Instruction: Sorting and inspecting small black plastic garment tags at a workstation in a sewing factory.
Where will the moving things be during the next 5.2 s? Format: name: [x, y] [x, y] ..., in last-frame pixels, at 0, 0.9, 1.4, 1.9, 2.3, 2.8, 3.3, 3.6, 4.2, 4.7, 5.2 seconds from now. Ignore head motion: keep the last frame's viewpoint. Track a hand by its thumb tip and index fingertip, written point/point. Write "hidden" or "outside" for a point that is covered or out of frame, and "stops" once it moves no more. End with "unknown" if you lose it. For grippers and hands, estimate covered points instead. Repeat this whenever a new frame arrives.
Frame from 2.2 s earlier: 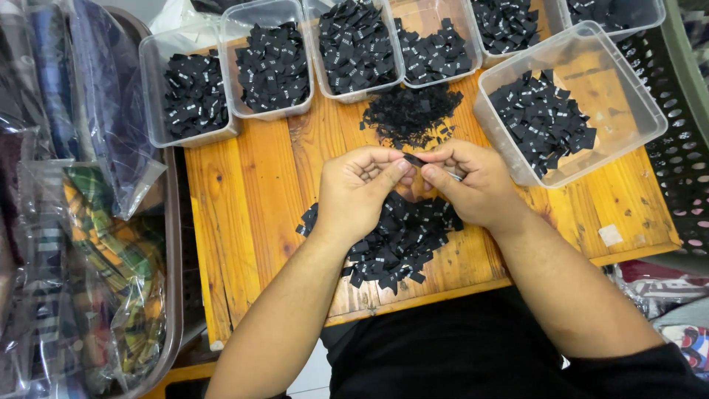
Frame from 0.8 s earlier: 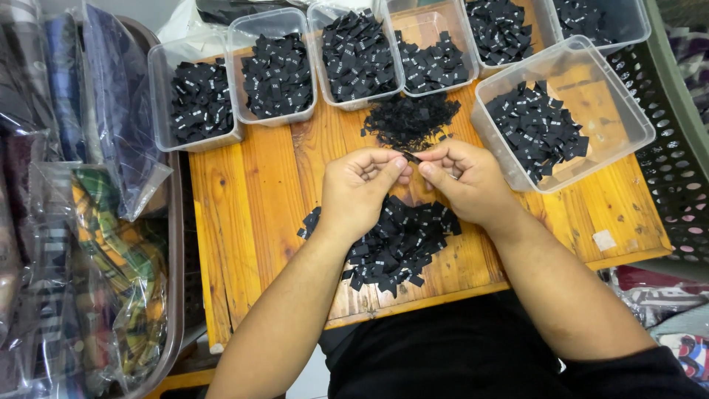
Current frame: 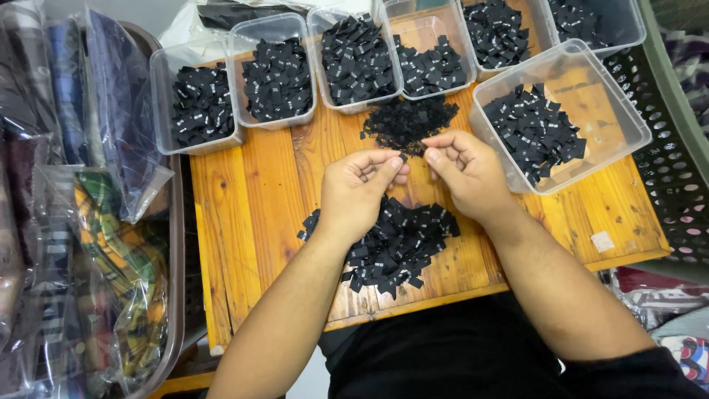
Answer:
small black thread snips: [442, 156] [433, 170] [432, 170] [432, 170] [432, 168] [431, 170] [429, 172] [430, 171] [430, 171] [429, 172] [442, 156]
right hand: [430, 151]/[422, 141] [422, 170]/[416, 157] [422, 169]/[415, 156] [420, 169]/[414, 158] [420, 167]/[414, 158] [420, 168]/[413, 158] [419, 170]/[412, 161] [419, 169]/[413, 162] [421, 168]/[413, 159] [416, 169]/[414, 162] [440, 146]/[425, 142]

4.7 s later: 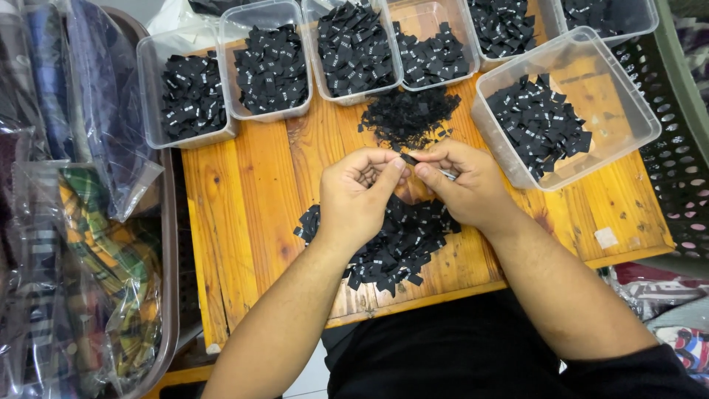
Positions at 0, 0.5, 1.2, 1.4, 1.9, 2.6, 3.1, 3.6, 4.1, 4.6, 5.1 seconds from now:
small black thread snips: [430, 167] [443, 151] [430, 167] [430, 171] [430, 171] [432, 172] [444, 153] [484, 168] [562, 100] [439, 164] [441, 167]
small black garment tag: [403, 160] [404, 163] [403, 161] [401, 163] [399, 163] [400, 164] [401, 165] [443, 162] hidden hidden hidden
small black garment tag: hidden hidden hidden hidden hidden hidden hidden hidden hidden [379, 180] [408, 175]
left hand: [401, 161]/[405, 159] [398, 158]/[408, 154] [403, 164]/[405, 157] [401, 164]/[405, 158] [397, 165]/[403, 159] [397, 163]/[401, 159] [383, 161]/[402, 151] [395, 173]/[403, 142] [354, 171]/[367, 161] [375, 175]/[381, 175] [405, 164]/[413, 162]
right hand: [416, 164]/[414, 156] [441, 140]/[425, 135] [424, 169]/[419, 156] [421, 170]/[417, 158] [419, 170]/[414, 160] [419, 170]/[416, 160] [426, 154]/[421, 142] [445, 168]/[455, 159] [554, 100]/[556, 65] [422, 160]/[412, 145] [402, 181]/[404, 172]

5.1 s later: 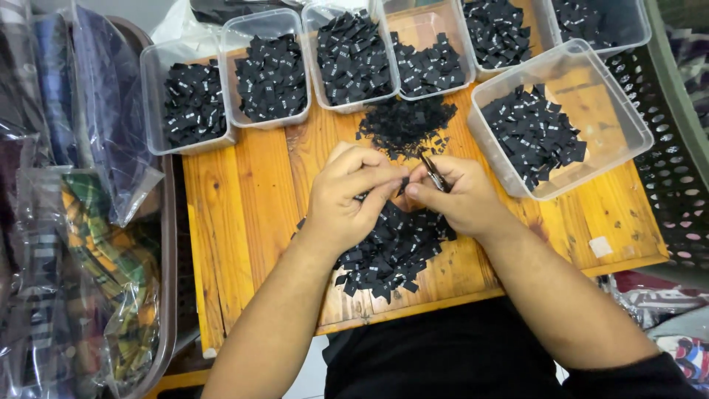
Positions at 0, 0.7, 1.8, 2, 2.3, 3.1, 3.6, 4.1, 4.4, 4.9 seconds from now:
small black garment tag: [403, 185] [402, 166] [397, 170] stops
left hand: [400, 175]/[408, 173] [403, 173]/[403, 159] [394, 170]/[396, 163] [398, 170]/[400, 166] [397, 170]/[399, 166] [398, 172]/[400, 169] [393, 172]/[395, 167] stops
right hand: [397, 191]/[400, 182] [408, 172]/[409, 164] [418, 178]/[416, 162] [418, 177]/[415, 160] [420, 178]/[420, 162] [418, 178]/[418, 166] [413, 177]/[415, 166] [423, 167]/[424, 158] [412, 174]/[414, 163] [410, 173]/[412, 164]

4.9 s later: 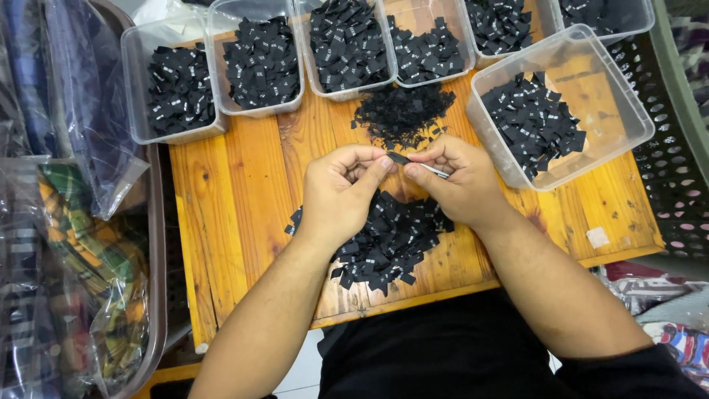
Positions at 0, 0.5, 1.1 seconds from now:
small black thread snips: [423, 167] [434, 154] [436, 154]
small black garment tag: [392, 157] [385, 148] [377, 158]
left hand: [387, 160]/[389, 155] [382, 159]/[382, 136] [378, 160]/[386, 148]
right hand: [408, 164]/[410, 153] [423, 148]/[424, 134] [425, 146]/[427, 133]

